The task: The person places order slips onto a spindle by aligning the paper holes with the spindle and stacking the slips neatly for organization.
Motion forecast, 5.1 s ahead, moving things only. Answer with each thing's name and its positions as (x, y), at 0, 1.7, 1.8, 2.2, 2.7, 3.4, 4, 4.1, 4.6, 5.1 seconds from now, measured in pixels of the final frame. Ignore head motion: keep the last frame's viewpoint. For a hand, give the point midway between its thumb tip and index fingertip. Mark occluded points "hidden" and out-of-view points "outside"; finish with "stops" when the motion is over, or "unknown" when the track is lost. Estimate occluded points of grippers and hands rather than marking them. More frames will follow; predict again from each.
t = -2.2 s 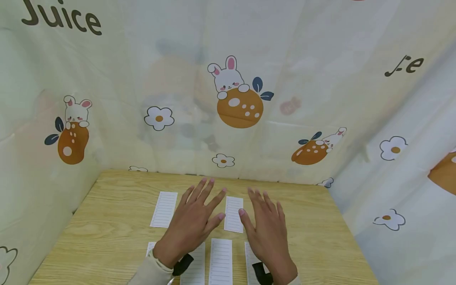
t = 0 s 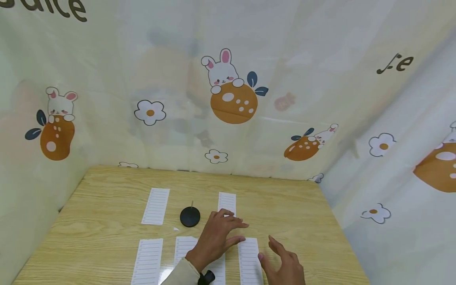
white lined order slip: (250, 262) (251, 264) (251, 264) (250, 264) (250, 263) (246, 260) (244, 252) (244, 251) (243, 246) (241, 240)
left hand: (254, 228) (256, 241) (256, 241) (255, 241) (254, 242) (250, 240) (246, 232) (245, 231) (241, 228) (237, 223)
right hand: (271, 244) (263, 272) unknown

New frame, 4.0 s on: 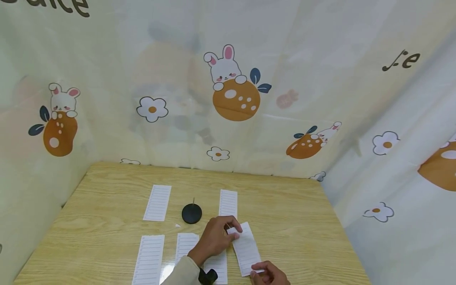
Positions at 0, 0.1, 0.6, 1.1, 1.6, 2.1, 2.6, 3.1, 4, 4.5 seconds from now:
white lined order slip: (245, 249) (246, 248) (245, 243) (244, 236) (240, 225) (232, 213) (221, 204) (214, 196) (209, 193) (209, 193)
left hand: (247, 230) (246, 229) (243, 226) (238, 220) (232, 215) (223, 207) (213, 200) (206, 193) (202, 189) (202, 188)
right hand: (258, 265) (260, 262) (262, 253) (257, 246) (256, 233) (251, 218) (242, 207) (235, 198) (229, 194) (229, 194)

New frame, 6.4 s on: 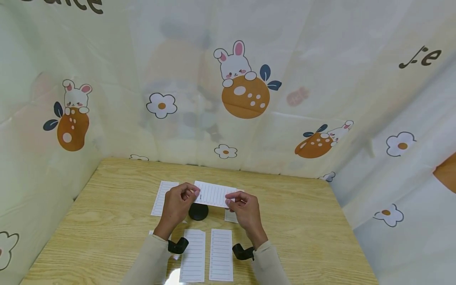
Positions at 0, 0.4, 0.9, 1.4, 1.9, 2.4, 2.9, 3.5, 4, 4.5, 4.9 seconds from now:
white lined order slip: (215, 195) (215, 197) (214, 199) (213, 202) (213, 204) (213, 206) stops
left hand: (208, 189) (208, 192) (208, 195) (207, 198) (207, 200) (206, 201) (206, 203) (206, 203) (205, 203) (203, 201) (203, 199)
right hand: (233, 197) (233, 199) (232, 201) (231, 203) (230, 205) (230, 206) (229, 207) (229, 209) (230, 209) (231, 208) (233, 204)

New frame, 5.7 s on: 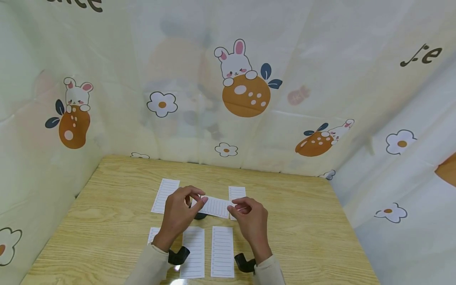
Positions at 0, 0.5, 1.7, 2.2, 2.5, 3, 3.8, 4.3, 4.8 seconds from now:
left hand: (214, 195) (222, 198) (235, 209) (240, 214) (240, 216) (239, 218) (237, 224) (236, 228) (236, 229)
right hand: (238, 202) (240, 208) (247, 227) (245, 233) (244, 235) (243, 243) (238, 257) stops

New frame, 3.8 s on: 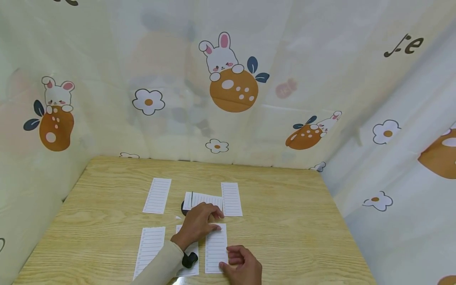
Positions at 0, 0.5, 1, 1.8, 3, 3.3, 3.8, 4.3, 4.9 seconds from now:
white lined order slip: (217, 248) (217, 248) (216, 249) (216, 249) (221, 247) (221, 243) (223, 238) (227, 230) (226, 220)
left hand: (230, 220) (229, 224) (229, 225) (228, 226) (229, 224) (228, 220) (227, 217) (224, 214) (219, 208)
right hand: (231, 253) (231, 255) (232, 255) (232, 255) (230, 255) (228, 255) (231, 252) (242, 240) (247, 226)

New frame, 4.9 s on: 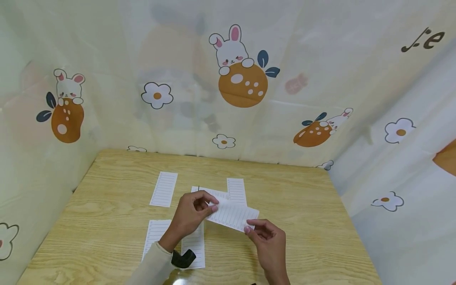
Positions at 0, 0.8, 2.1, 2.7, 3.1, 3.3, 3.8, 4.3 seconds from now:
white lined order slip: (232, 215) (223, 197) (213, 182) (212, 182) (213, 185) (213, 186) (212, 190) (212, 193)
left hand: (226, 204) (214, 191) (204, 176) (205, 176) (206, 179) (206, 180) (205, 183) (205, 186)
right hand: (253, 223) (246, 203) (235, 183) (235, 184) (234, 186) (234, 187) (232, 192) (230, 194)

